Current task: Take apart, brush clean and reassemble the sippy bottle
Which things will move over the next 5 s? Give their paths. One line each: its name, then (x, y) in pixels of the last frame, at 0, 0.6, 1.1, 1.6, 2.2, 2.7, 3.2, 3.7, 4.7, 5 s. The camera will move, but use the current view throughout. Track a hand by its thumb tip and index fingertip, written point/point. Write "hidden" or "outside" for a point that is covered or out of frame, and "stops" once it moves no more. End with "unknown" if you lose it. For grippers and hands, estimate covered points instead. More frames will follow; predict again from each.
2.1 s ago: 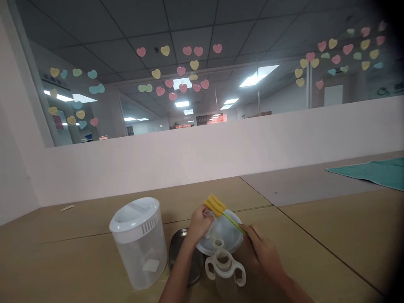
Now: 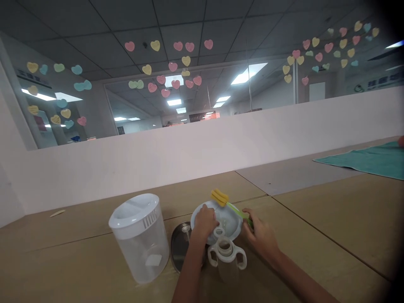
yellow sponge brush with green handle: (231, 207) (227, 217) (226, 225) (222, 216) (225, 212) (232, 208) (241, 201) (239, 207) (239, 228) (240, 225)
clear dome cap: (202, 214) (196, 206) (193, 207) (183, 213) (180, 226) (177, 237) stops
clear silicone nipple: hidden hidden hidden hidden hidden hidden (217, 216) (208, 196) (183, 244) (183, 244)
left hand: (217, 224)/(214, 219) (207, 218)/(200, 201) (209, 218)/(204, 194) (190, 212)/(185, 201) (187, 244)/(187, 211) (218, 227)/(225, 224) (219, 221)/(221, 215) (206, 200)/(205, 191) (187, 251)/(192, 246) (188, 247)/(193, 243)
right hand: (245, 220)/(242, 212) (247, 232)/(240, 225) (250, 240)/(239, 231) (245, 229)/(236, 219) (245, 224)/(239, 218) (249, 219)/(245, 214) (257, 214)/(255, 210) (255, 215)/(253, 214) (258, 217)/(256, 223) (259, 216)/(256, 221)

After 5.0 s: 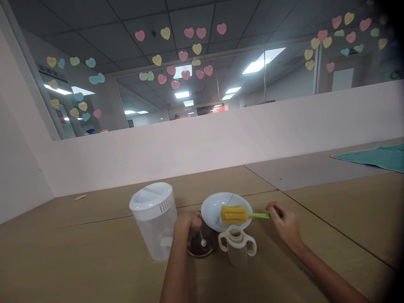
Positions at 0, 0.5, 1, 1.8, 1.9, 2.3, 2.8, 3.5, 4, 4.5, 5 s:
yellow sponge brush with green handle: (250, 215) (250, 214) (250, 207) (256, 210) (260, 206) (258, 207) (252, 210) (256, 193) (268, 194) (248, 200) (246, 202)
sippy bottle body with two handles: (237, 247) (237, 247) (237, 247) (237, 247) (237, 247) (237, 247) (237, 247) (241, 249) (218, 194) (208, 192) (214, 195)
clear silicone nipple: (194, 229) (195, 237) (193, 235) hidden hidden hidden hidden hidden hidden hidden hidden
white screw collar ring: hidden hidden (226, 222) (223, 192) (211, 190) (195, 226) (196, 240) stops
left hand: (199, 231)/(203, 228) (199, 240)/(200, 234) (226, 223)/(226, 221) (223, 194)/(223, 195) (211, 195)/(212, 196) (197, 229)/(197, 225) (201, 237)/(199, 228) (244, 259)/(246, 233) (230, 202)/(228, 181) (215, 196)/(225, 187) (221, 199)/(231, 192)
right hand: (271, 207)/(267, 212) (271, 206)/(267, 210) (267, 201)/(271, 210) (275, 202)/(282, 219) (277, 201)/(283, 218) (276, 201)/(282, 219) (273, 202)/(277, 220) (274, 200)/(274, 211) (274, 207)/(267, 205) (259, 210)/(260, 205) (256, 211)/(258, 206)

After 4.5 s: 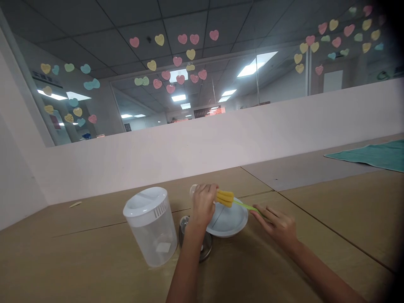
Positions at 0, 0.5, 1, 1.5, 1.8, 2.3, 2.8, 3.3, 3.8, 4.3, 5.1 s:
yellow sponge brush with green handle: (240, 203) (239, 206) (253, 197) (244, 205) (254, 226) (255, 230) stops
sippy bottle body with two handles: (203, 195) (209, 198) (203, 198) (251, 250) (237, 251) stops
weighted straw with clear disc: (201, 247) (201, 247) (201, 247) (201, 247) (201, 247) (201, 247) (193, 244) (194, 209) (208, 209) (208, 201) (209, 206)
thin wire straw brush: (218, 216) (218, 216) (218, 216) (218, 216) (218, 216) (218, 216) (219, 210) (215, 172) (222, 176) (218, 180) (207, 194)
left hand: (210, 200)/(219, 190) (216, 202)/(226, 195) (209, 200)/(208, 185) (266, 255)/(264, 225) (250, 265)/(250, 231) unknown
right hand: (254, 212)/(255, 207) (251, 213)/(253, 208) (264, 203)/(267, 204) (260, 227)/(259, 227) (257, 226)/(266, 237) (223, 204)/(223, 210) (224, 214)/(225, 218) (220, 185)/(217, 176) (222, 186)/(219, 189) (221, 189)/(216, 193) (225, 170)/(235, 190)

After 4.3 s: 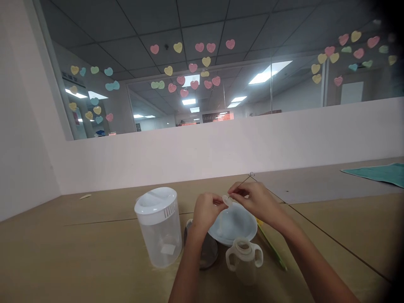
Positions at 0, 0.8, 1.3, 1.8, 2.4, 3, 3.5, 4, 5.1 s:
weighted straw with clear disc: (227, 205) (227, 209) (225, 202) (232, 213) (243, 203) (236, 210) (233, 207) stops
thin wire straw brush: (242, 183) (236, 196) (229, 195) (244, 182) (269, 190) (250, 193) (243, 191) (294, 173) (232, 224)
left hand: (229, 203)/(230, 205) (233, 205)/(232, 215) (235, 195)/(235, 208) (243, 197)/(246, 205) (254, 200)/(252, 200) (250, 211)/(253, 213) (244, 203)/(248, 207) (234, 206)/(235, 209) (232, 204)/(235, 210)
right hand: (233, 195)/(228, 197) (241, 175)/(249, 197) (230, 181)/(238, 201) (236, 183)/(242, 191) (284, 174)/(301, 201) (255, 173)/(271, 193) (246, 174)/(259, 191) (321, 160)/(319, 176) (239, 201)/(245, 206)

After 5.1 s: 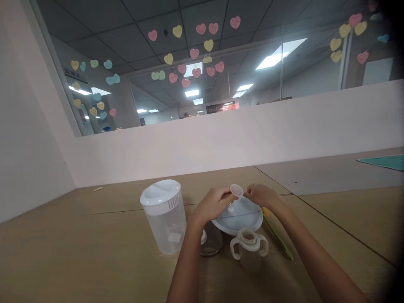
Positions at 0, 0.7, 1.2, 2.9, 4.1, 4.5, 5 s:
weighted straw with clear disc: (234, 198) (246, 214) (249, 214) (246, 225) (242, 234) stops
clear silicone nipple: hidden hidden hidden hidden (227, 179) (243, 176) (237, 187)
white screw collar ring: (203, 237) hidden hidden hidden (229, 186) (243, 177) (244, 194)
thin wire straw brush: (237, 215) hidden hidden (226, 219) stops
left hand: (236, 195)/(239, 201) (245, 218)/(251, 226) (250, 216)/(255, 223) unknown
right hand: (244, 192)/(249, 197) (247, 208)/(243, 203) (258, 218)/(251, 215) (245, 223)/(238, 205) (227, 186)/(225, 177) (240, 181)/(237, 174) (238, 195)/(238, 189)

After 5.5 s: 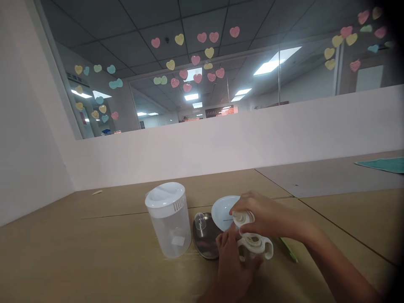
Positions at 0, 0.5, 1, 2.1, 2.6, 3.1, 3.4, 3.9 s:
clear silicone nipple: (239, 215) (243, 221) (250, 225) hidden hidden (249, 230) stops
white screw collar ring: (243, 219) (248, 234) (252, 232) (251, 238) stops
left hand: (260, 257)/(244, 229) (261, 265)/(243, 237) (263, 264)/(245, 234) (263, 264)/(243, 230) (262, 266)/(246, 231) (259, 260)/(248, 240) (234, 241)/(228, 221) (210, 232)/(210, 220)
right hand: (243, 226)/(234, 219) (253, 234)/(250, 224) (261, 226)/(255, 227) (246, 225)/(244, 219) (248, 230)/(242, 221) (245, 238)/(243, 224) (249, 242)/(247, 228) (250, 241)/(247, 230)

